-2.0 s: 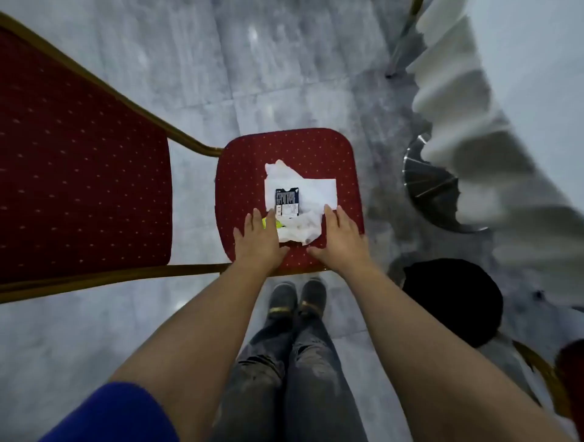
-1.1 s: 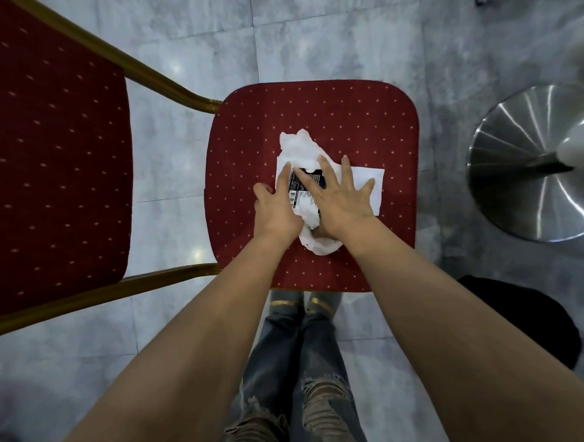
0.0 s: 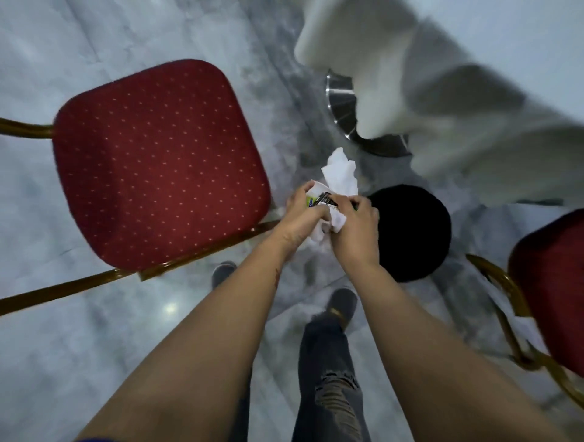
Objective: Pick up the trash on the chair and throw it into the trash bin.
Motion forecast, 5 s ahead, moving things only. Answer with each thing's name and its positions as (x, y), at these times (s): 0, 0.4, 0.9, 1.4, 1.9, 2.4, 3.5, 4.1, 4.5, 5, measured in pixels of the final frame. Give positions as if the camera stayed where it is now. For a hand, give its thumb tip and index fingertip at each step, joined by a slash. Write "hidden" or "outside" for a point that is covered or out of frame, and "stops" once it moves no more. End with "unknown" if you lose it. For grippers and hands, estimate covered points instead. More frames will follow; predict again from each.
white tissues with black wrapper: (332, 194) (406, 243) (404, 239) (406, 237) (408, 235) (408, 235) hidden hidden hidden hidden
white tissues with yellow paper: hidden outside outside outside outside outside (423, 235) (404, 237) (404, 237) hidden
left hand: (333, 217)/(318, 185) (423, 242)/(396, 226) (418, 223)/(399, 216) (502, 254)/(480, 228) outside outside (446, 247)/(434, 237) (423, 231)/(409, 220) (440, 252)/(415, 231) (379, 395)/(321, 318)
right hand: (331, 224)/(335, 195) (420, 260)/(419, 239) (421, 249)/(429, 227) (512, 268)/(531, 255) outside outside (442, 257)/(431, 243) (431, 251)/(446, 228) (464, 268)/(479, 240) (460, 405)/(453, 320)

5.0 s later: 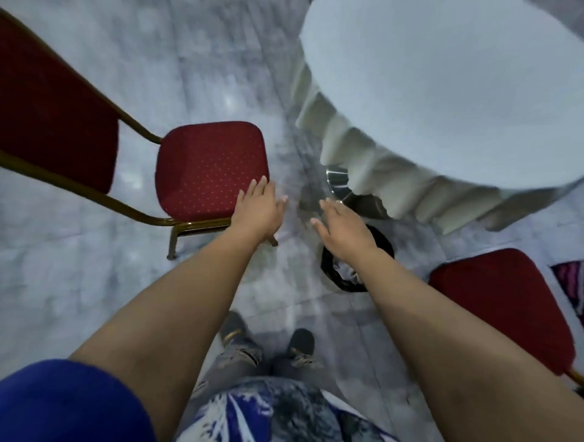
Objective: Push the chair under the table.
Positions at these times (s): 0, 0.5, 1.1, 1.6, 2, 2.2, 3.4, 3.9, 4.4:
red chair with gold frame: (182, 169) (182, 169) (182, 169) (182, 169) (206, 170) (209, 171) (291, 138) (298, 133) (288, 129)
left hand: (283, 194)/(271, 177) (58, 156)/(50, 140) outside outside outside outside outside outside outside
right hand: (315, 218)/(324, 200) (123, 203)/(140, 177) outside outside outside outside (129, 44)/(139, 17) (180, 34)/(190, 10) (182, 23)/(197, 3)

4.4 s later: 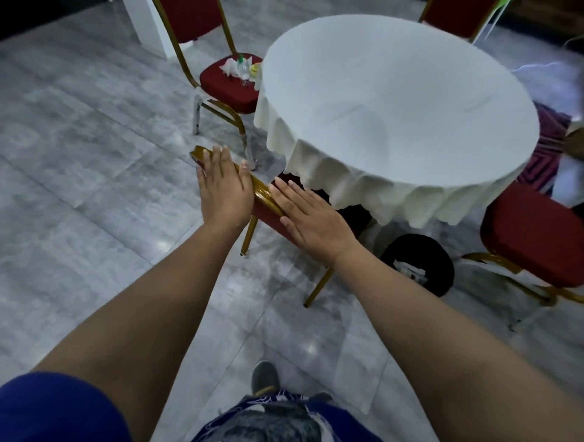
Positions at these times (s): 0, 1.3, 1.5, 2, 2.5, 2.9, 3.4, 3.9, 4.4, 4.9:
red chair with gold frame: (283, 208) (336, 234) stops
red chair with gold frame: (537, 237) (537, 237) (537, 237) (537, 237) (537, 237) outside outside (564, 220) (533, 195) (519, 181)
left hand: (240, 162)/(222, 147) outside outside outside outside outside outside outside outside outside
right hand: (284, 216)/(276, 187) outside outside outside outside outside outside outside outside outside

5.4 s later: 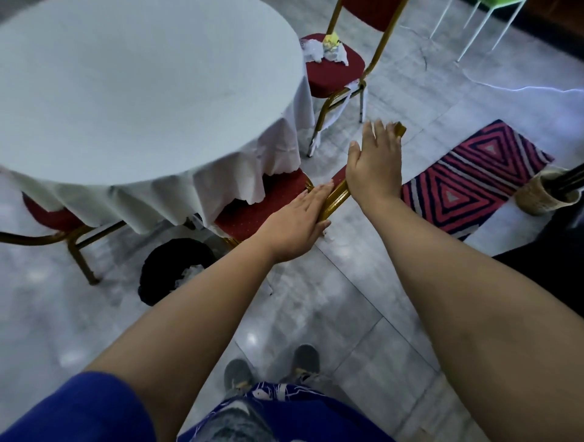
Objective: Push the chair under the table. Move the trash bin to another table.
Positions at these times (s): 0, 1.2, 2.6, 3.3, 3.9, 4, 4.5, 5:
red chair with gold frame: (297, 199) (274, 193) stops
black lined trash bin: (175, 271) (175, 271) (176, 277) (160, 358) (343, 361) (372, 347) (446, 236) (483, 128)
left hand: (331, 216)/(331, 176) (131, 270)/(125, 248) (141, 269)/(143, 280) (107, 311)/(128, 326) (321, 298)/(313, 315) (349, 282)/(340, 300) (428, 178)/(404, 203) (464, 86)/(463, 109)
right hand: (357, 141)/(373, 122) (188, 229)/(203, 215) (203, 273)/(216, 266) (229, 367)/(252, 359) (396, 388)/(401, 385) (422, 370)/(422, 368) (491, 243)/(494, 254) (513, 138)/(513, 151)

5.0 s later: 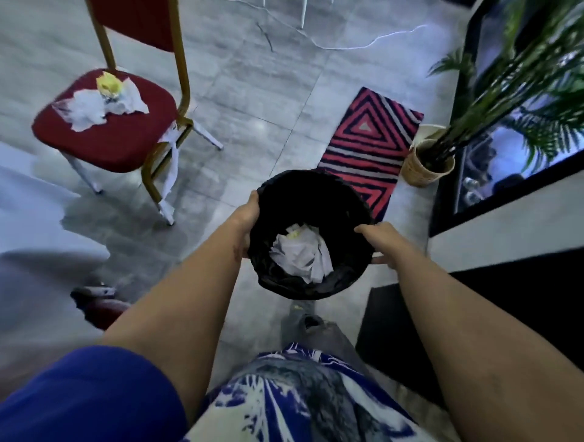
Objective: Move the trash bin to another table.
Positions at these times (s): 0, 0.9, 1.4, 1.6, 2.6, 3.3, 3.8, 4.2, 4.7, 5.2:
black lined trash bin: (310, 234) (264, 2) outside outside outside outside outside outside outside outside
left hand: (257, 192)/(273, 219) outside outside outside outside outside outside outside outside/(10, 165) outside/(3, 145)
right hand: (353, 228)/(362, 233) outside/(300, 14) outside outside outside outside outside outside outside outside

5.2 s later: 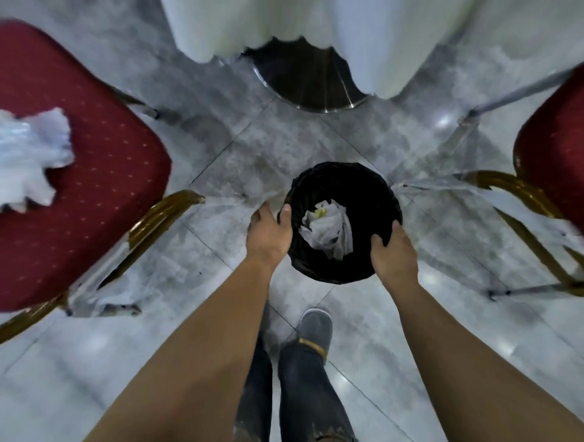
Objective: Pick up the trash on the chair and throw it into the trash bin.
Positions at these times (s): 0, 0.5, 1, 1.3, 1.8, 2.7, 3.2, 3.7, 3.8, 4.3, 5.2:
clear bottle with tissues and yellow paper: (32, 157) (32, 157) (32, 157) (5, 163) (44, 177) (82, 173) (237, 183) (337, 230) (338, 226) stops
left hand: (285, 203)/(264, 200) (78, 214)/(46, 197) outside outside outside outside/(28, 171) (177, 160)/(221, 182) (330, 209)/(343, 232) (327, 205)/(338, 226) (329, 205)/(317, 211) outside
right hand: (375, 235)/(396, 221) (188, 217)/(214, 169) outside outside (22, 186)/outside (5, 201)/(54, 171) (217, 219)/(239, 185) (347, 258)/(357, 240) (348, 253)/(358, 245) (364, 229)/(385, 225) outside

